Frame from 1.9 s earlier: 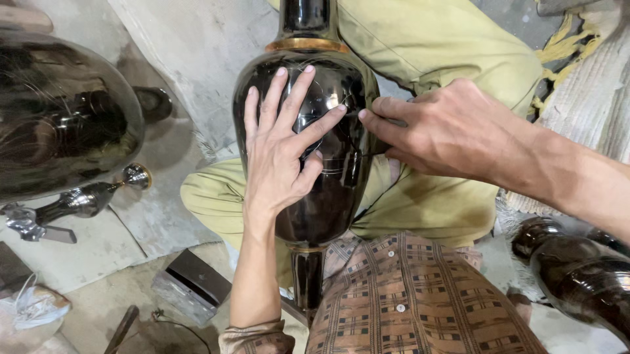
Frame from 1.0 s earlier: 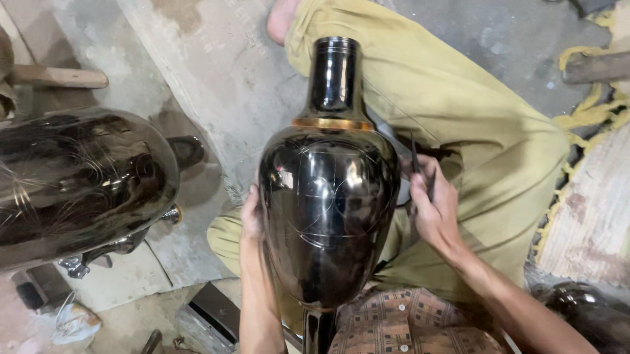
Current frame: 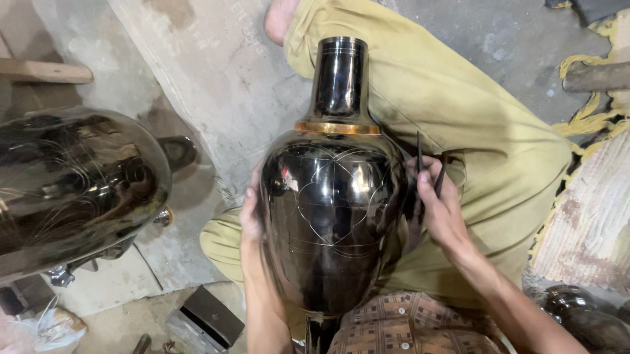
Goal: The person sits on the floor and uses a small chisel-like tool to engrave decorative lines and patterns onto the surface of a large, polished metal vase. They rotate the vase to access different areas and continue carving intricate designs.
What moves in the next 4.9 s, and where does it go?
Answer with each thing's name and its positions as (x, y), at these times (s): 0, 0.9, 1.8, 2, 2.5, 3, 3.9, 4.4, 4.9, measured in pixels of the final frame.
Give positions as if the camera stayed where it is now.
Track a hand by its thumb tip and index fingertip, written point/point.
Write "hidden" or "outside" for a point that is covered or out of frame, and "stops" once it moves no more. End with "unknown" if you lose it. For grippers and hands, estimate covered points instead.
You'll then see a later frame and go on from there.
black polished metal vase with gold rings: (332, 211) (344, 210) (351, 214) (352, 210) (372, 201) (355, 217) (331, 228) (328, 224) outside
large black metal divider compass: (427, 182) (477, 208) (548, 231) (605, 215) outside outside outside (569, 321) outside
left hand: (249, 192)/(271, 159) (244, 184)/(261, 161) (303, 230)/(285, 211) (312, 243)/(280, 207) (339, 304)/(305, 243) (363, 328)/(347, 263) (373, 332)/(386, 309) (382, 338)/(383, 298) outside
right hand: (422, 172)/(412, 162) (463, 205)/(448, 183) (518, 237)/(564, 188) (577, 226)/outside outside outside outside (592, 332)/(619, 306) outside

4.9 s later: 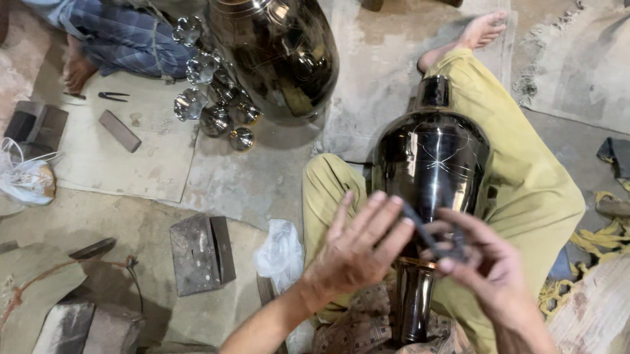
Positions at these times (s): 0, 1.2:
large black metal divider compass: (433, 241) (410, 246)
left hand: (393, 240)/(402, 221) (398, 255)/(396, 272)
right hand: (441, 264)/(443, 212) (405, 257)/(405, 230)

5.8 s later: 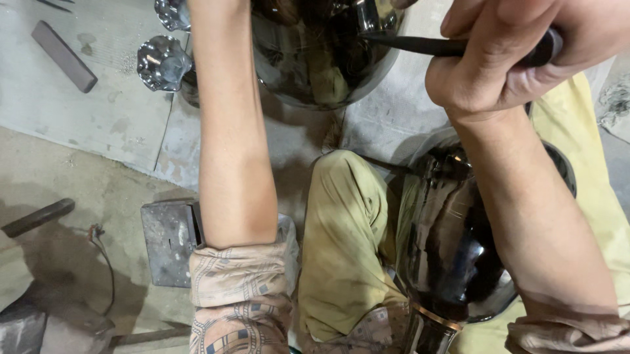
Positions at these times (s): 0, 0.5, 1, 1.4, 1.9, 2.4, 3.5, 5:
large black metal divider compass: (453, 46) (452, 46) (447, 42) (446, 45) (494, 134) (485, 185) (402, 189) (432, 199)
right hand: (536, 14)/(490, 17) (531, 0)/(491, 5) outside/(449, 1) outside (620, 81)/(541, 126) (624, 149)/(517, 167) (463, 201)/(425, 167) (445, 196)/(413, 199)

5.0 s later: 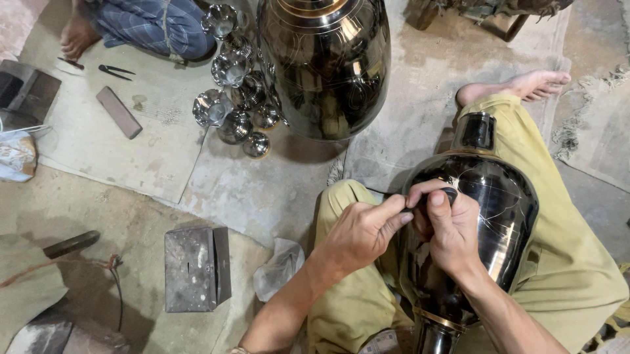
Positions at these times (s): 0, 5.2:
large black metal divider compass: (428, 200) (400, 79)
right hand: (438, 194)/(412, 204) (420, 64)/(424, 74)

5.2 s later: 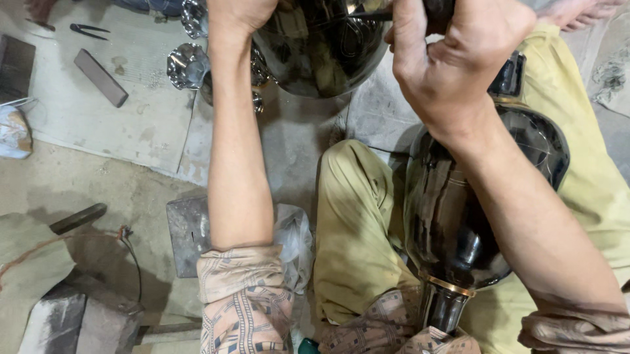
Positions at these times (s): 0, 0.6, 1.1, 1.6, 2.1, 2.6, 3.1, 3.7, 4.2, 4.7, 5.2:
black polished metal vase with gold rings: (468, 202) (468, 202) (468, 202) (468, 202) (493, 203) (564, 236) (565, 219) (551, 176) (550, 172) (553, 179) (582, 189)
large black metal divider compass: (389, 16) (392, 8) outside outside outside outside outside outside outside outside outside
right hand: outside/(420, 6) outside/(432, 2) outside outside outside outside outside outside outside outside outside

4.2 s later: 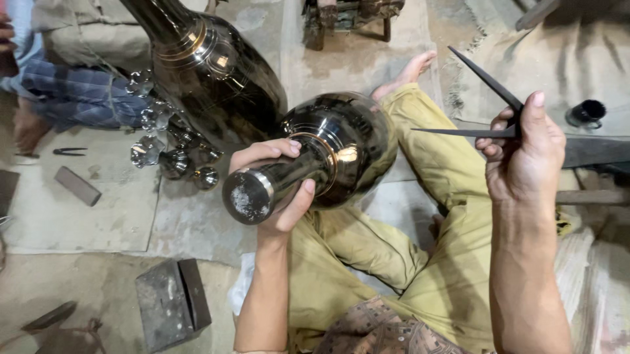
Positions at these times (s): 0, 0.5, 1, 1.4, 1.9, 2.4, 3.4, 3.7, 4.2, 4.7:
black polished metal vase with gold rings: (335, 151) (336, 154) (343, 153) (346, 136) (345, 127) (345, 129) (345, 122) stops
large black metal divider compass: (487, 113) (476, 123) (459, 148) (484, 117) (494, 117) (446, 111) (401, 69) (405, 66) (410, 61) (404, 57)
left hand: (311, 181)/(273, 151) (311, 186)/(272, 154) (314, 195)/(282, 164) (330, 158)/(299, 119) (327, 132)/(298, 97) (326, 134)/(297, 95) (317, 132)/(286, 89) (317, 129)/(285, 87) (322, 129)/(291, 87) (324, 129)/(292, 91)
right hand: (545, 98)/(509, 119) (514, 117)/(511, 113) (487, 152)/(481, 144) (547, 99)/(513, 134) (554, 97)/(519, 136) (462, 98)/(463, 110) (400, 40)/(415, 47) (396, 46)/(423, 34) (384, 50)/(442, 21) (379, 50)/(435, 14)

